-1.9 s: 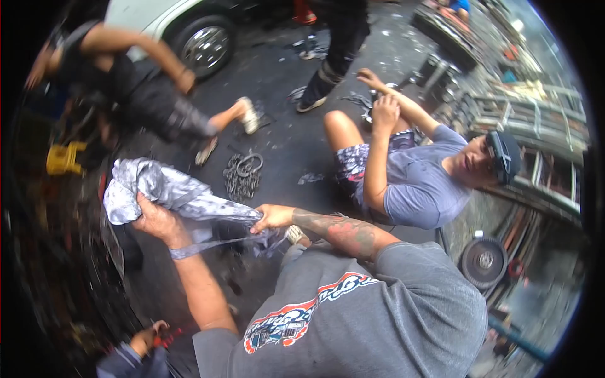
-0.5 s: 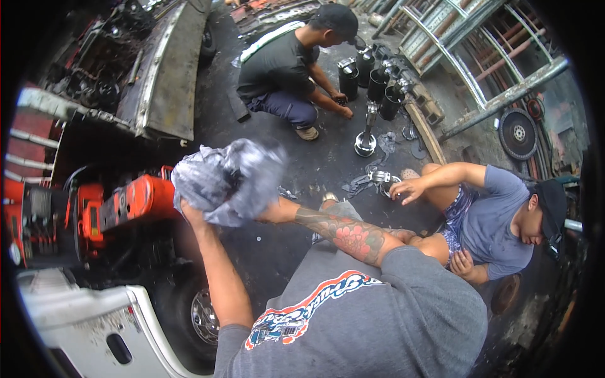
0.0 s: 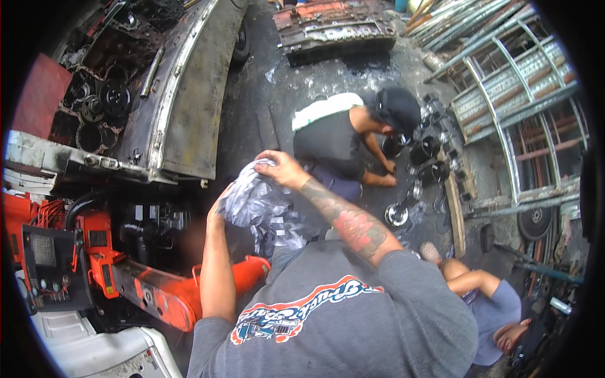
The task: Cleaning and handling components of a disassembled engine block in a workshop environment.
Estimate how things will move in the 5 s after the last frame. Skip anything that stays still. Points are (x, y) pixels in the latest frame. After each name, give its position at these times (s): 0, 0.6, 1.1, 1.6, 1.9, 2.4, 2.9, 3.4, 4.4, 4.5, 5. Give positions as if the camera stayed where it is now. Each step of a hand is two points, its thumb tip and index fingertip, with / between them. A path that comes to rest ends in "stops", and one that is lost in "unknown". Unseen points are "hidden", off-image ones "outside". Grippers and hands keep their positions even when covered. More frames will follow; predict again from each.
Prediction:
grey-white cloth rag: (255, 200) (244, 93) (250, 73) (296, 28) (300, 34) (333, 39) (322, 22) (339, 20) hidden hidden (271, 112)
left hand: (246, 191)/(250, 181) (239, 82)/(238, 76) (220, 42)/(228, 36) (275, 0)/outside (283, 1)/(285, 1) outside/(302, 0) outside outside outside outside outside
right hand: (255, 172)/(256, 165) (255, 64)/(248, 64) (230, 29)/(229, 27) outside outside outside outside outside (288, 70)/(301, 75) (278, 70)/(291, 76) (260, 74)/(269, 85)

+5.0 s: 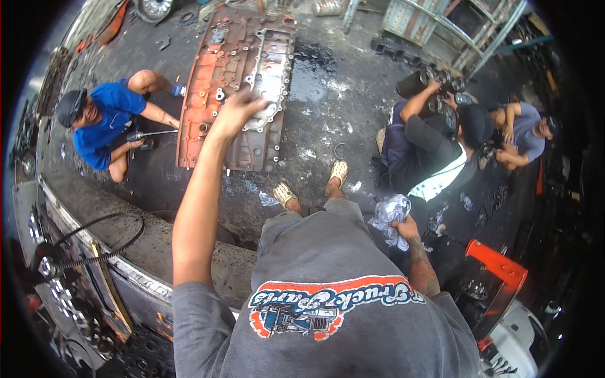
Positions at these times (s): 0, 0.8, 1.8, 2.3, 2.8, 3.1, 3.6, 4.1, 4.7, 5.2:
grey-white cloth rag: (390, 217) (382, 231) (395, 185) (391, 75) (360, 41) stops
left hand: (270, 105)/(269, 106) (237, 196)/(237, 203) (248, 201)/(248, 204) (308, 213)/(305, 215) (292, 229)/(289, 224) (276, 247)/(275, 240) (264, 241)/(264, 235) stops
right hand: (392, 225)/(399, 216) (386, 235)/(393, 228) (403, 182)/(405, 174) (407, 63)/(411, 57) (365, 143)/(362, 139) (358, 166)/(356, 163) (365, 177)/(364, 172) (351, 160)/(350, 153) (360, 173)/(360, 170) (363, 183)/(365, 176)

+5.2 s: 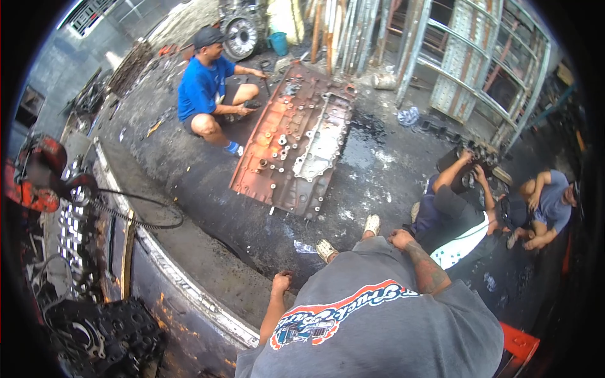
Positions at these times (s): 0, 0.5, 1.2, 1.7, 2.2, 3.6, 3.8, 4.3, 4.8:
left hand: (289, 277)/(291, 273) (285, 252)/(288, 251) (290, 260)/(292, 256) (294, 270)/(294, 267) (293, 277)/(294, 275) (295, 274)/(296, 271) stops
right hand: (389, 240)/(392, 235) (395, 247)/(396, 244) (399, 252)/(402, 249) (393, 245)/(394, 243) (392, 238)/(393, 236) (396, 239)/(396, 237) (395, 240)/(395, 238) (392, 243)/(392, 241) (395, 238)/(394, 236)

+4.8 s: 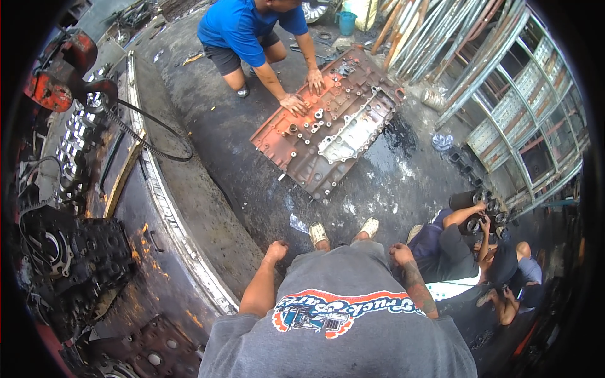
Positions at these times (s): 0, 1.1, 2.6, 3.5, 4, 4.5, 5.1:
left hand: (285, 248)/(287, 245) (281, 222)/(281, 218) (439, 162)/(444, 163) (459, 107)/(459, 109) (525, 145)/(525, 147) (519, 178)/(524, 176) (519, 178)/(524, 176)
right hand: (391, 250)/(391, 248) (378, 263)/(380, 261) (443, 203)/(439, 207) (503, 177)/(501, 180) (519, 213)/(517, 217) (492, 235)/(490, 235) (484, 234)/(482, 237)

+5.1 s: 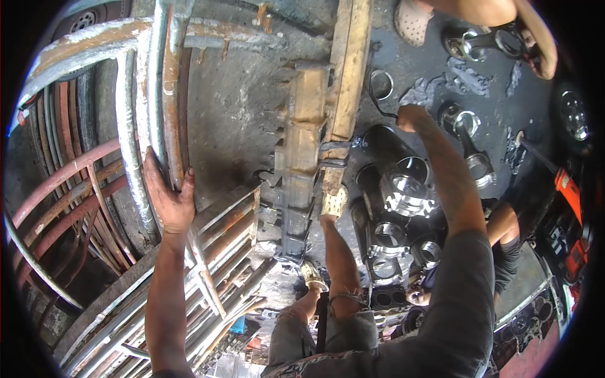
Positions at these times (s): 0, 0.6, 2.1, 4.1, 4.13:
dark metal rod with a round disc end: (380, 107) (478, 94) outside hidden hidden
left hand: (188, 171)/(149, 152) (200, 172)/(151, 155) (381, 346)/(382, 334) (465, 328)/(465, 323) (465, 329)/(465, 324)
right hand: (402, 125)/(406, 120) (515, 115)/(512, 132) outside (449, 337)/(450, 331) (449, 335)/(451, 329)

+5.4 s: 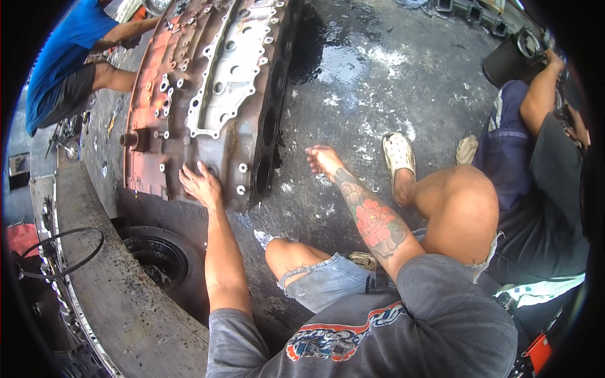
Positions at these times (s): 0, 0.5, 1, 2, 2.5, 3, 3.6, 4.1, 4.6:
left hand: (201, 165)/(185, 166) (199, 166)/(184, 168) (199, 166)/(186, 168) (200, 168)/(191, 170) (203, 167)/(192, 169) (205, 167)/(195, 167) (204, 168)/(192, 170) (205, 167)/(191, 168) (221, 138)/(206, 126)
right hand: (310, 152)/(306, 153) (279, 158)/(275, 155) (284, 166)/(279, 158) (295, 138)/(291, 137) (282, 129)/(277, 128) (277, 126)/(277, 131) (293, 133)/(293, 137) (300, 130)/(298, 135) (309, 133)/(305, 137)

